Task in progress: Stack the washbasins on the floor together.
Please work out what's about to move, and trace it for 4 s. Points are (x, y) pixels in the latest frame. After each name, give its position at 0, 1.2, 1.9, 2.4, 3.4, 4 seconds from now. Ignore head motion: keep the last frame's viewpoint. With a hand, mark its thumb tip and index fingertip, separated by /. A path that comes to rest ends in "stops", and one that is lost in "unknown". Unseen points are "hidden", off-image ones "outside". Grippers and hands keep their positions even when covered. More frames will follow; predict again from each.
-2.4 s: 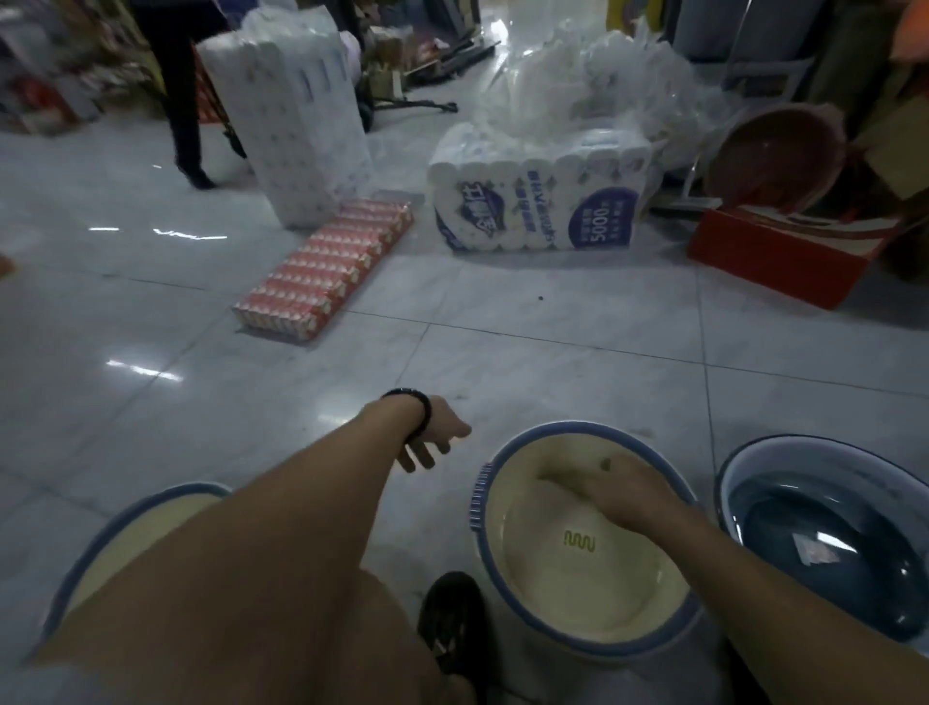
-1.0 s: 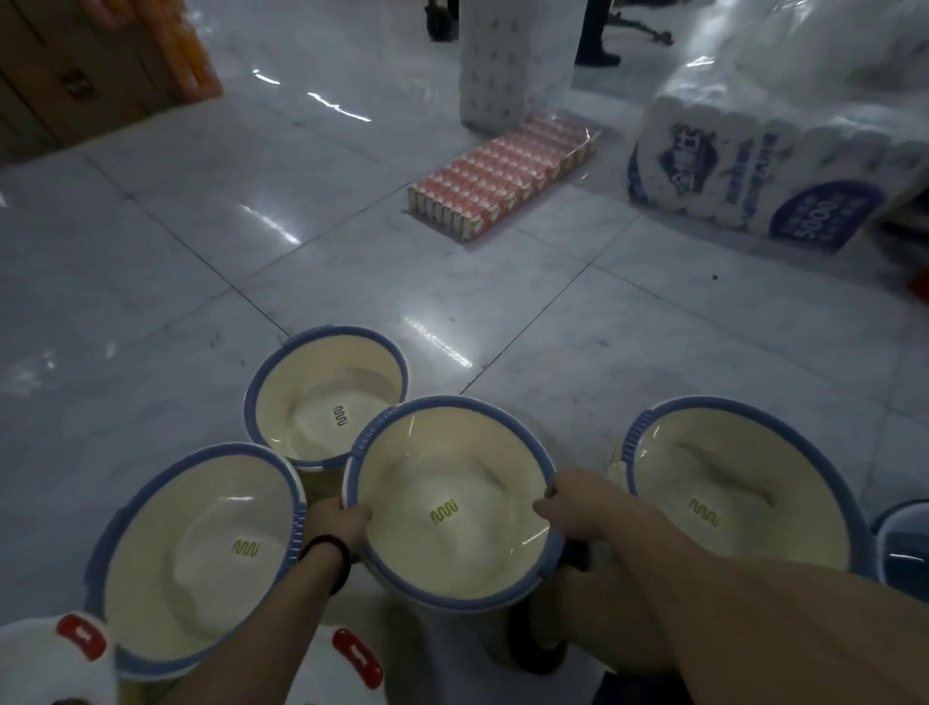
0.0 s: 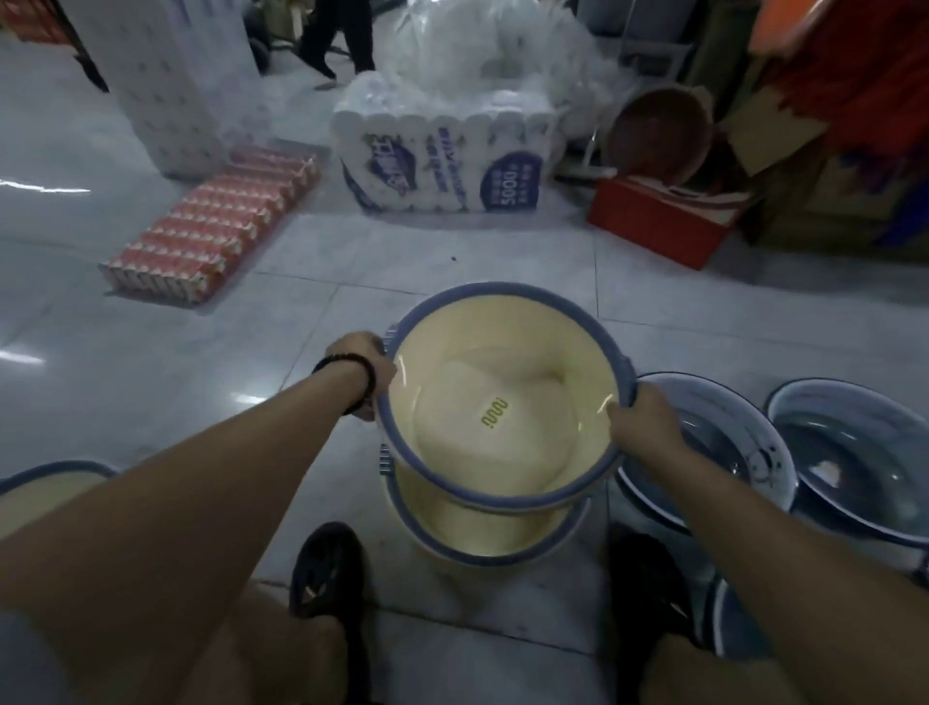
cream basin with blue rim: (504, 397) (491, 456) stops
cream basin with blue rim: (44, 501) (44, 501) (44, 501) outside (409, 325) (500, 407)
left hand: (391, 370)/(390, 358) (305, 372)/(292, 378) (50, 622)/(38, 621) (62, 595)/(68, 591) (505, 361)/(512, 311) (392, 376)/(378, 388)
right hand: (612, 404)/(618, 401) (394, 402)/(402, 392) (94, 564)/(111, 576) (112, 594)/(137, 599) (536, 299)/(534, 302) (608, 402)/(603, 412)

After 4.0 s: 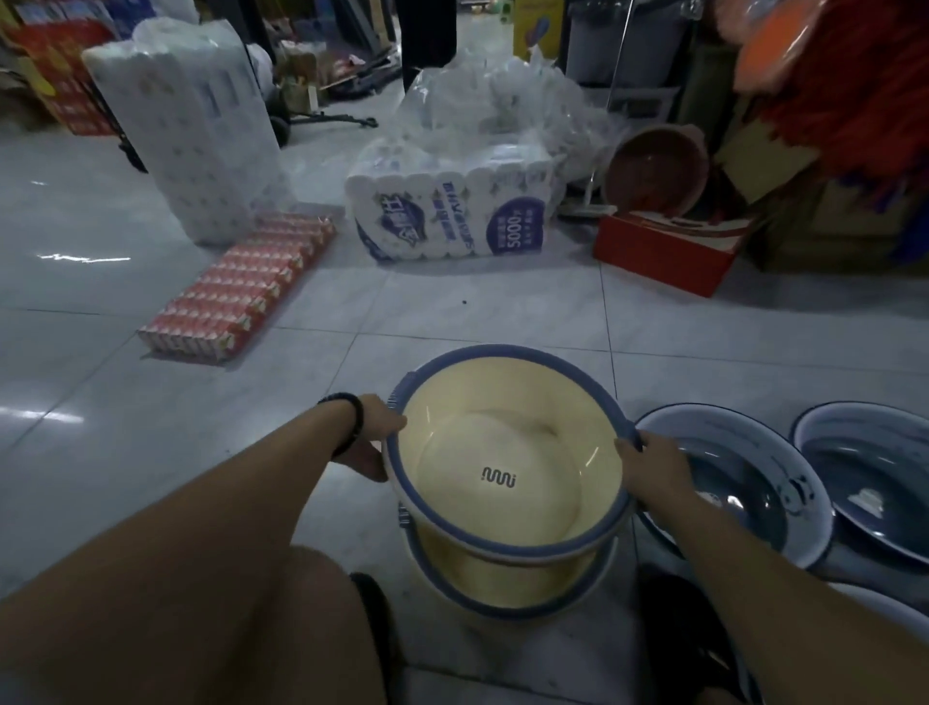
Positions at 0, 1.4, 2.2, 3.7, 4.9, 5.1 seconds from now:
cream basin with blue rim: (509, 454) (395, 495) (395, 495) (395, 495) hidden hidden
cream basin with blue rim: outside outside outside (512, 444) (511, 495) (511, 501)
left hand: (405, 427)/(393, 439) outside outside (390, 424)/(376, 427) unknown
right hand: (619, 441)/(615, 452) (63, 558)/(106, 553) outside (623, 410)/(626, 389) unknown

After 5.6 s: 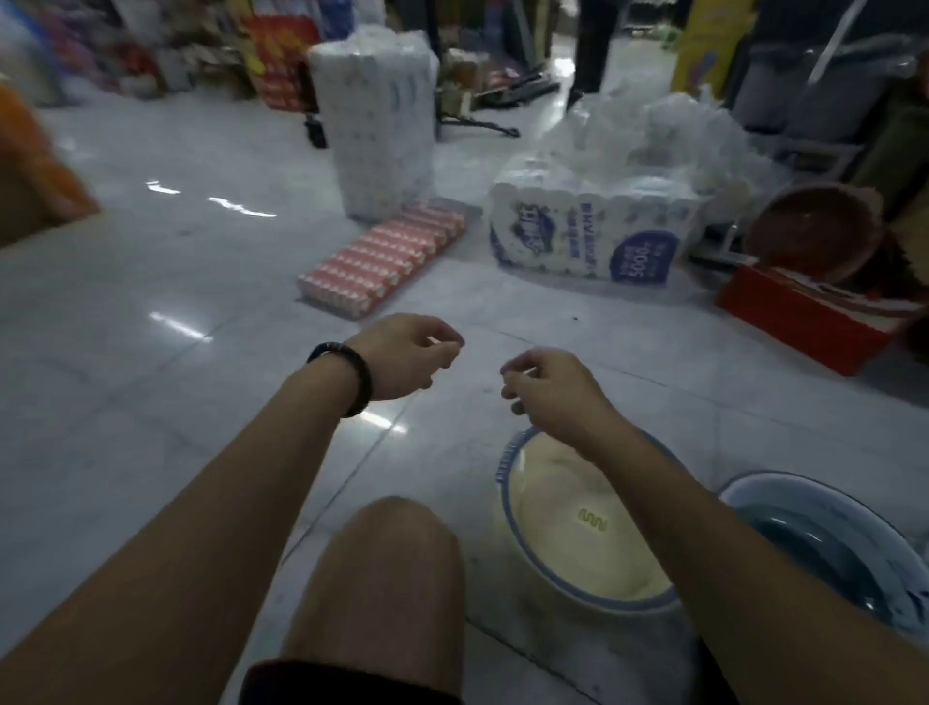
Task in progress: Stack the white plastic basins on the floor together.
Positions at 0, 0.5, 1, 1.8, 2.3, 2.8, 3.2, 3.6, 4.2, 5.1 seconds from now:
left hand: (456, 343)/(462, 347) outside outside unknown
right hand: (506, 374)/(499, 377) outside outside outside outside outside outside outside outside outside

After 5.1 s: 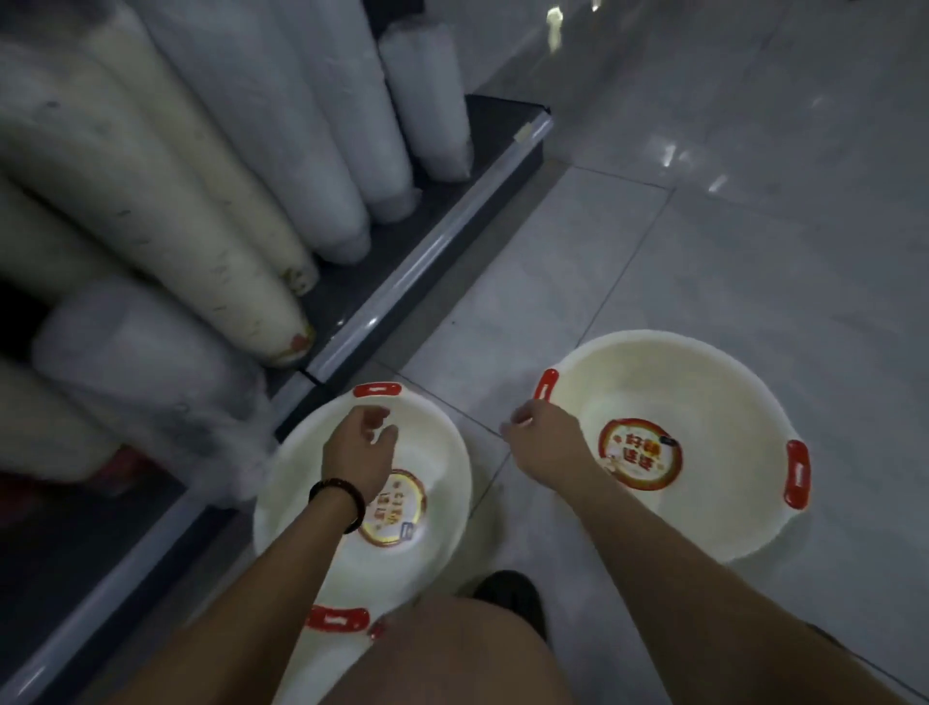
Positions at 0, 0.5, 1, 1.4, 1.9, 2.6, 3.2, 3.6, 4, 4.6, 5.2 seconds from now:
white plastic basin with red handles: (364, 504) (368, 498) (450, 386) (620, 344) (755, 321) (669, 425) (661, 443) (657, 470) stops
white plastic basin with red handles: (322, 666) (322, 666) (322, 666) (322, 666) (322, 666) (322, 666) (322, 666) (322, 666) (322, 666) outside (363, 491)
left hand: (390, 429)/(387, 414) (276, 571)/(270, 552) (299, 408)/(307, 423) (428, 361)/(408, 327) (531, 308)/(488, 293) (550, 379)/(538, 376) (547, 403)/(548, 365) (554, 380)/(514, 360) (273, 534)/(279, 523) outside (193, 657)/(201, 649)
right hand: (507, 425)/(517, 420) (421, 535)/(418, 535) (581, 408)/(593, 415) (900, 428)/(888, 445) outside (808, 463)/(842, 473) (773, 482)/(804, 491) (759, 438)/(770, 437) (346, 513)/(374, 491) outside (322, 599)/(381, 566)

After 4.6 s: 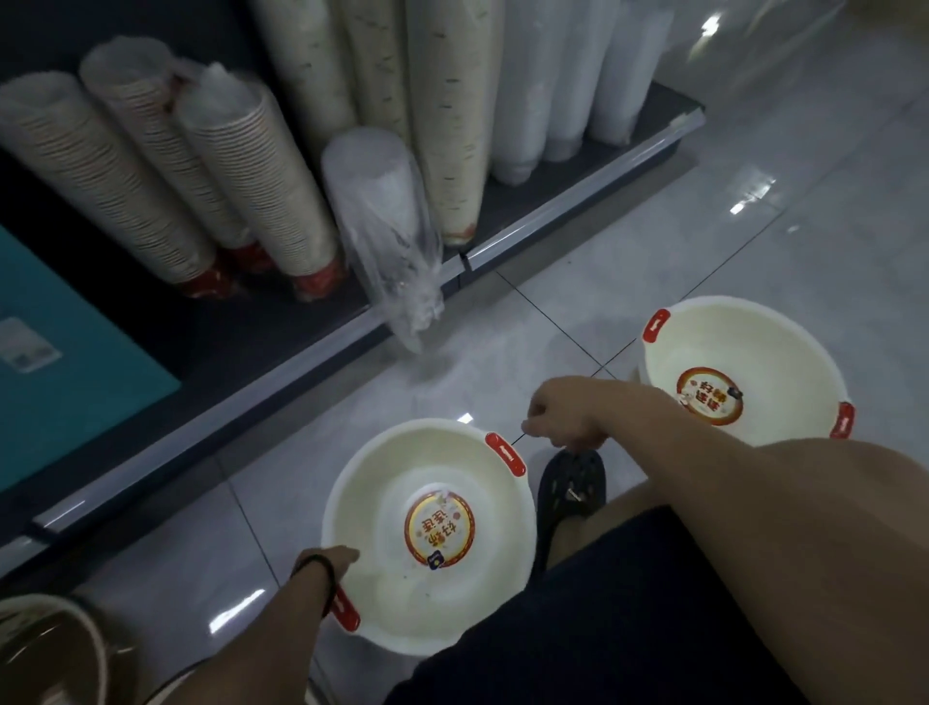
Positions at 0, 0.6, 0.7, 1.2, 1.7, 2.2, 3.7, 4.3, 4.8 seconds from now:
white plastic basin with red handles: (430, 533) (541, 337) (609, 272) outside outside outside (762, 371) (764, 370) (834, 362)
left hand: (361, 563)/(341, 582) (456, 379)/(448, 382) (505, 322)/(497, 325) (848, 199)/(830, 188) (831, 212)/(796, 227) (884, 198)/(847, 216) (667, 335)/(650, 323) (684, 342)/(651, 312) (675, 214)/(654, 219)
right hand: (523, 425)/(539, 424) (638, 321)/(648, 328) (754, 266)/(781, 275) outside outside outside (832, 415)/(849, 415) (822, 413)/(875, 424) (711, 258)/(708, 272)

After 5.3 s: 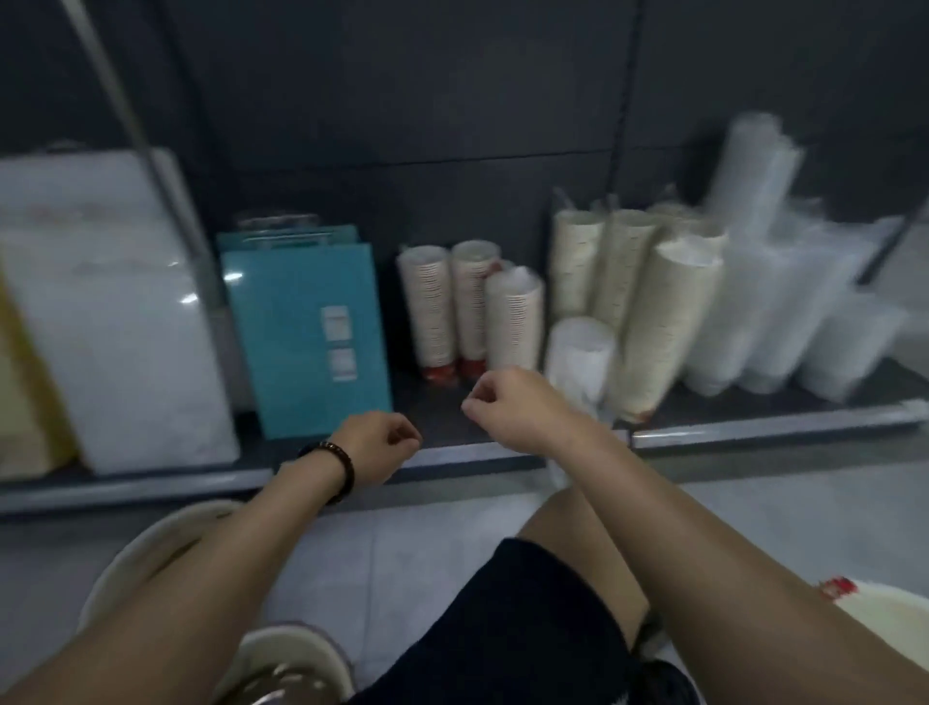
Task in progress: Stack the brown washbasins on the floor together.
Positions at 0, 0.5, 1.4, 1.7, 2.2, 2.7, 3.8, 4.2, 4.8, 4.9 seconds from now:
brown panda washbasin: (285, 670) (285, 670) outside outside (55, 521) (92, 478) (147, 562) (165, 564) (183, 581) (183, 581)
left hand: (417, 442)/(420, 445) (129, 668)/(134, 670) outside outside outside (32, 567)/(35, 587) (107, 639)/(75, 657) (145, 633)/(106, 660) (161, 672)/(120, 694) (155, 666)/(122, 693)
right hand: (465, 402)/(469, 412) (187, 642)/(209, 648) (237, 690)/(257, 695) (208, 618)/(229, 620) (189, 414)/(238, 389) (205, 467)/(209, 462) (231, 502)/(230, 504) (252, 522)/(236, 514) (267, 540)/(263, 518) (267, 539)/(268, 522)

